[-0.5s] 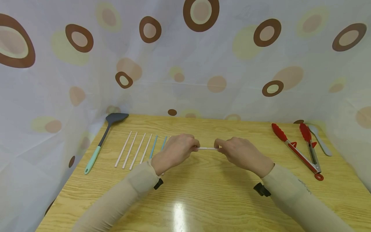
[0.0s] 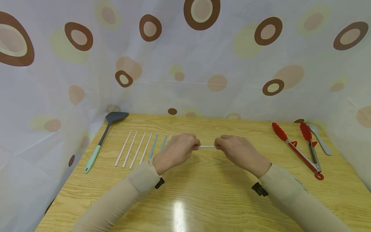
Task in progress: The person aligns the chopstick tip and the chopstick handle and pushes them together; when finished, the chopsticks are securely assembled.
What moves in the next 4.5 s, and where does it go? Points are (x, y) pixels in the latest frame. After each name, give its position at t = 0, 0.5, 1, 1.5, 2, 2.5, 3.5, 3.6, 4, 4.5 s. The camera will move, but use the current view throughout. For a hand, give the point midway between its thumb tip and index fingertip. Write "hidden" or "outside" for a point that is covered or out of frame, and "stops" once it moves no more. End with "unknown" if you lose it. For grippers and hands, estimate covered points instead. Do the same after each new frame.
pale pink chopstick handle: (197, 147) (196, 145) (197, 148) (196, 148) (195, 151) (195, 154) (186, 161) (184, 163) (177, 166) (174, 164)
pale pink chopstick tip: (216, 147) (214, 146) (213, 148) (212, 148) (210, 149) (207, 147) (190, 137) (188, 139) (180, 144) (178, 144)
left hand: (203, 147) (201, 146) (200, 148) (199, 149) (198, 152) (199, 155) (192, 155) (190, 156) (183, 159) (180, 157)
right hand: (220, 148) (218, 146) (216, 148) (216, 148) (215, 150) (213, 147) (193, 139) (191, 141) (184, 146) (182, 147)

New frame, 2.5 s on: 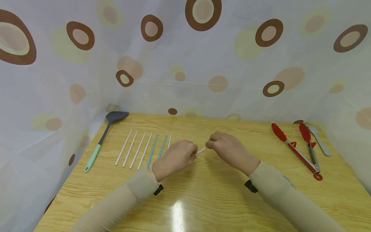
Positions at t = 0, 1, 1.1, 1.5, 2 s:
pale pink chopstick handle: (195, 154) (186, 161) (184, 163) (177, 166) (174, 164)
pale pink chopstick tip: (208, 147) (190, 137) (188, 139) (180, 144) (178, 144)
left hand: (199, 155) (192, 155) (190, 156) (183, 159) (180, 157)
right hand: (213, 147) (193, 139) (191, 141) (184, 146) (182, 147)

